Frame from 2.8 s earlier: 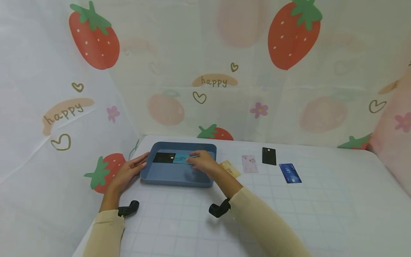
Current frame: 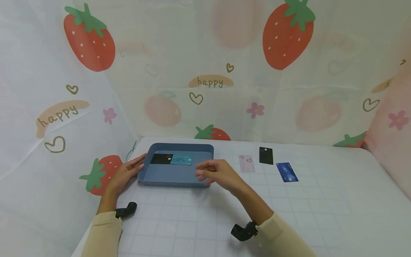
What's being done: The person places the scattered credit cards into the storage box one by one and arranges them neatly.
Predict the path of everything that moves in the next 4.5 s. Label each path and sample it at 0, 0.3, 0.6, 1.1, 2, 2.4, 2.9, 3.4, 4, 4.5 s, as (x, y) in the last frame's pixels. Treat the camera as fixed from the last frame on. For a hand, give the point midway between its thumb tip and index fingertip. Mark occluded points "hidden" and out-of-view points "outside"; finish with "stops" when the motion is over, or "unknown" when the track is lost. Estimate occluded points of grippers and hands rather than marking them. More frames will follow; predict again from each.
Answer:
right hand: (195, 167) (199, 166) (204, 162) (212, 157) (222, 158) (224, 159) (225, 162) (226, 165) (226, 169) (225, 170)

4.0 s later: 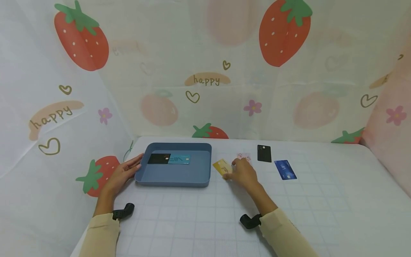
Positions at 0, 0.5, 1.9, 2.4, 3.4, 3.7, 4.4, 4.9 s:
yellow credit card: (224, 169) (223, 169) (223, 168) (223, 169) (226, 167) (227, 166) (225, 162) (218, 161)
right hand: (224, 167) (224, 169) (224, 169) (225, 166) (229, 160) (230, 159) (228, 155) (222, 155)

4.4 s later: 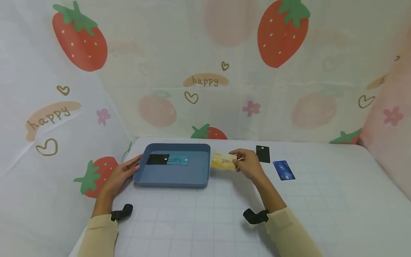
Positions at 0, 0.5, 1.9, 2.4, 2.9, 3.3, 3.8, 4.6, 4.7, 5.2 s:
yellow credit card: (223, 162) (217, 162) (197, 154) (193, 155) (189, 156) (186, 156) (186, 158) stops
right hand: (227, 155) (221, 155) (201, 148) (197, 148) (193, 150) (191, 150) (189, 151) (192, 152) stops

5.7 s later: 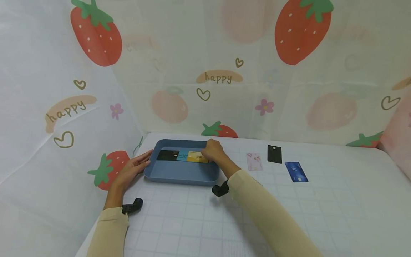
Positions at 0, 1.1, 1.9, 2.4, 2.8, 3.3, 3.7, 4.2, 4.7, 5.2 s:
right hand: (203, 151) (207, 150) (233, 152) (251, 152) (263, 150) (275, 153) (284, 159) (289, 167) stops

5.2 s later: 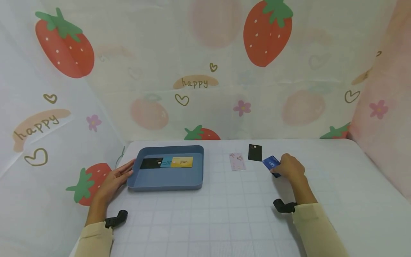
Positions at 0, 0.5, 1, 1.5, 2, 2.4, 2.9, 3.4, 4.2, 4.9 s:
dark blue credit card: (274, 166) (273, 165) (273, 165) (273, 164) (273, 162) (272, 159) (271, 157) (268, 156) (260, 157) (250, 160)
right hand: (270, 165) (270, 165) (270, 165) (271, 162) (270, 159) (270, 154) (269, 151) (267, 150) (259, 150) (249, 152)

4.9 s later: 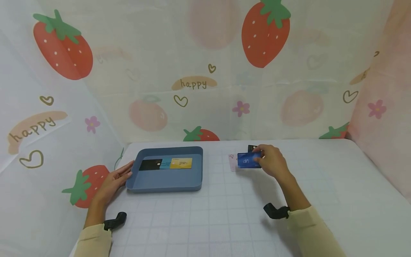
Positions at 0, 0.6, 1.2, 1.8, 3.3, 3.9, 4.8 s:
dark blue credit card: (250, 161) (243, 161) (239, 164) (233, 168) (210, 167) (196, 168) (175, 174)
right hand: (248, 153) (243, 155) (238, 157) (231, 160) (209, 160) (195, 161) (176, 166)

